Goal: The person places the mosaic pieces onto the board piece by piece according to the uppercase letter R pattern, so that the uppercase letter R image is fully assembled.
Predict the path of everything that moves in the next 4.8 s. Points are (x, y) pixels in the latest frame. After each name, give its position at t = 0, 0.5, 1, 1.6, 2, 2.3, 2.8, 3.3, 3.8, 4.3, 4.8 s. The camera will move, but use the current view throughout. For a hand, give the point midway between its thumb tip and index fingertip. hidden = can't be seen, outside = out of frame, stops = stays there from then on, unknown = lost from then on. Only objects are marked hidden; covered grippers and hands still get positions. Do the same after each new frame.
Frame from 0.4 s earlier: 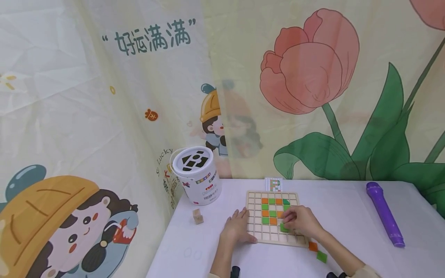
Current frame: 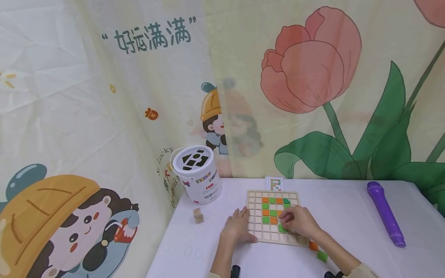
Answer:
orange square tile: (321, 237) (321, 237) (321, 237) (321, 237) (321, 237) (321, 238) (317, 235) (303, 234) (292, 236) stops
right hand: (281, 224) (286, 222) (304, 222) (322, 234) (323, 237) (322, 239) (317, 232) (301, 231) (290, 234) (290, 236) (298, 235)

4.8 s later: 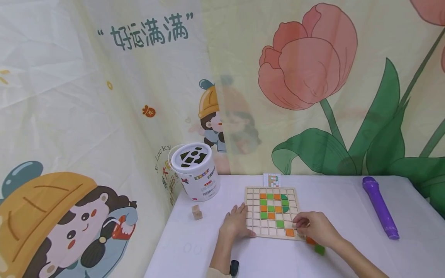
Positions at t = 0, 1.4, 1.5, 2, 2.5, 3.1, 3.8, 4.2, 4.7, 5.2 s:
orange square tile: (310, 241) (304, 232) (301, 231) (287, 225) (274, 222) (265, 222) stops
right hand: (295, 230) (304, 227) (301, 225) (285, 221) (274, 218) (264, 219) (264, 221) (276, 215) (301, 230) (313, 246)

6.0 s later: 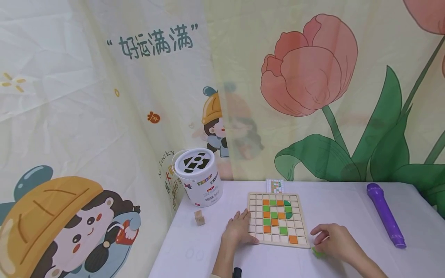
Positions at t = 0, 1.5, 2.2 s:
green square tile: (317, 252) (269, 236) (267, 237)
right hand: (314, 244) (269, 232) (267, 235)

